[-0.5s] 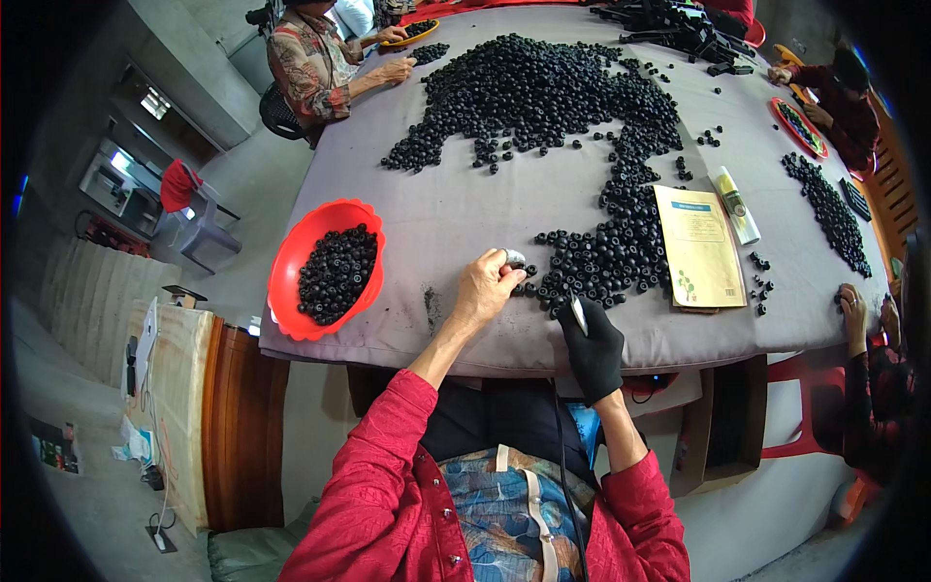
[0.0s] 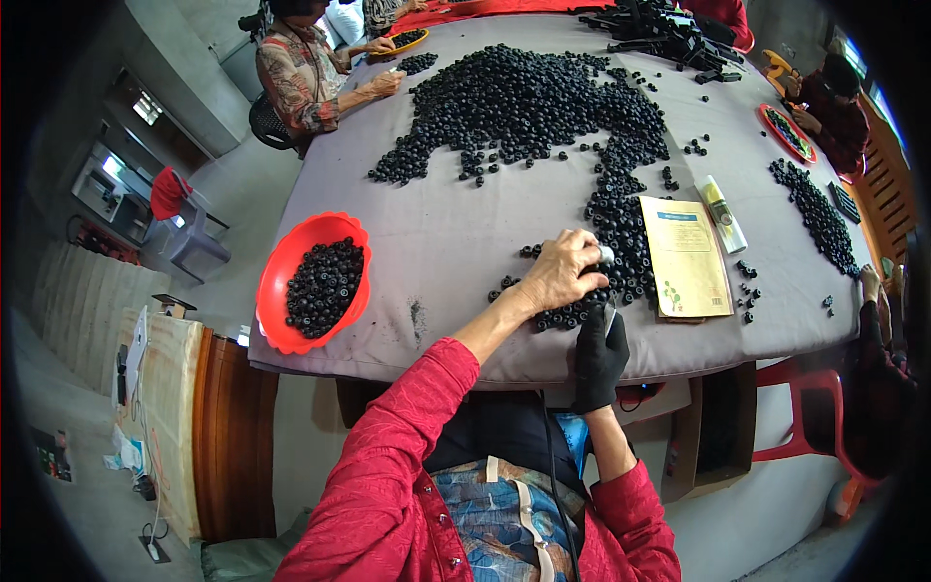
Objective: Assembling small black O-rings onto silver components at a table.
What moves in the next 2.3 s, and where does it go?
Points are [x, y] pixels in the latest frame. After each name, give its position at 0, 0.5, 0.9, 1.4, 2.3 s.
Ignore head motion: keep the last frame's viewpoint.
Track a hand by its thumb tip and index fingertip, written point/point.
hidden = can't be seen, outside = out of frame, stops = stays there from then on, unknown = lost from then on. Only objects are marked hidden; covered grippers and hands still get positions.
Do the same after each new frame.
small silver metal tool: [608, 319] [598, 313] [594, 315] [593, 316] [584, 320]
handful of small black ring parts: [564, 282] [544, 282] [532, 283] stops
left hand: [600, 283]/[602, 259] [567, 280]/[566, 270] [530, 287]/[533, 273] outside outside
right hand: [594, 309]/[588, 315] [581, 314]/[579, 310] [575, 315]/[577, 308] [574, 316]/[576, 311] [568, 318]/[572, 311]

